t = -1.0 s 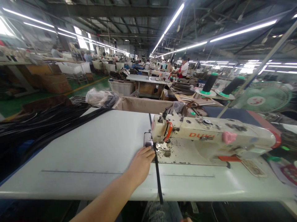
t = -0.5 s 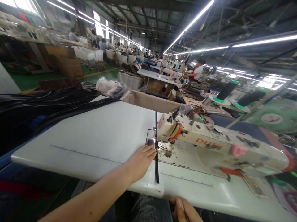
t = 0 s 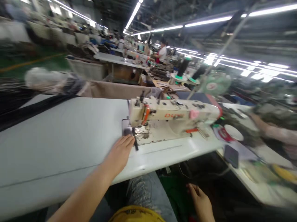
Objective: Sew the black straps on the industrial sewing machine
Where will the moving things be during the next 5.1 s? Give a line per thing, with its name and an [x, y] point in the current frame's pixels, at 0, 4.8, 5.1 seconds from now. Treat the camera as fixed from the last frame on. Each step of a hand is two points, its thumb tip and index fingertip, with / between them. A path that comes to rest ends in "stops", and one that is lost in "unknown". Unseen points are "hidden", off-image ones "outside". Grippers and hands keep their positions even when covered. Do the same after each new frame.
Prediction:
black strap: [132, 126] hidden [129, 105]
right hand: [189, 182]/[187, 186] [138, 152]/[137, 147] [139, 152]/[137, 146]

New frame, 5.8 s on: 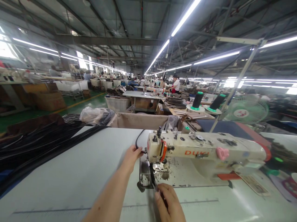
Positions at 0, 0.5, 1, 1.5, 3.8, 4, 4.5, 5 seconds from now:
black strap: [139, 136] [122, 143] [114, 147] [112, 154] hidden hidden hidden hidden
black strap: [153, 177] [152, 182] [152, 182] [150, 175] [151, 169] [151, 171] [151, 176] [153, 185]
metal thread snips: [159, 192] [137, 185] [127, 185] [148, 193] hidden hidden [155, 202] [172, 193]
left hand: [144, 145]/[140, 150] [125, 166]/[122, 168] [113, 181]/[111, 182] [108, 190]/[106, 190] outside [19, 186]/[25, 182] [141, 186]/[148, 175] [150, 188]/[153, 177]
right hand: [158, 191]/[154, 190] [136, 182]/[133, 192] [127, 178]/[123, 188] [142, 193]/[145, 195] [156, 191]/[154, 178] [157, 194]/[154, 180] [157, 196]/[154, 180] [168, 189]/[167, 184]

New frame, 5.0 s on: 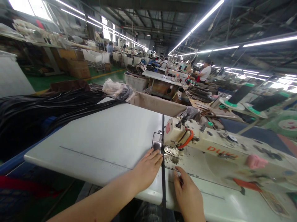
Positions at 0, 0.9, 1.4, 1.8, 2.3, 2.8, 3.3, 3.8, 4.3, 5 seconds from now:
black strap: [163, 165] [162, 150] [163, 135] [164, 125] [165, 122] [165, 121] [156, 121] [153, 122] [151, 124] [152, 130]
metal thread snips: [179, 177] [179, 178] [178, 178] [177, 179] [177, 179] [176, 179] [176, 180] stops
left hand: [159, 166]/[164, 158] [160, 166]/[163, 157] [159, 166]/[163, 158] [157, 162]/[162, 155] [154, 158]/[162, 152] [155, 147]/[161, 145] [163, 142]/[167, 139] [157, 146]/[158, 147] [155, 151]/[157, 151] [161, 159]/[161, 158]
right hand: [176, 173]/[174, 168] [178, 175]/[176, 169] [178, 177]/[175, 169] [178, 178]/[175, 169] [179, 178]/[175, 170] [178, 179]/[175, 170] [179, 180]/[175, 172] stops

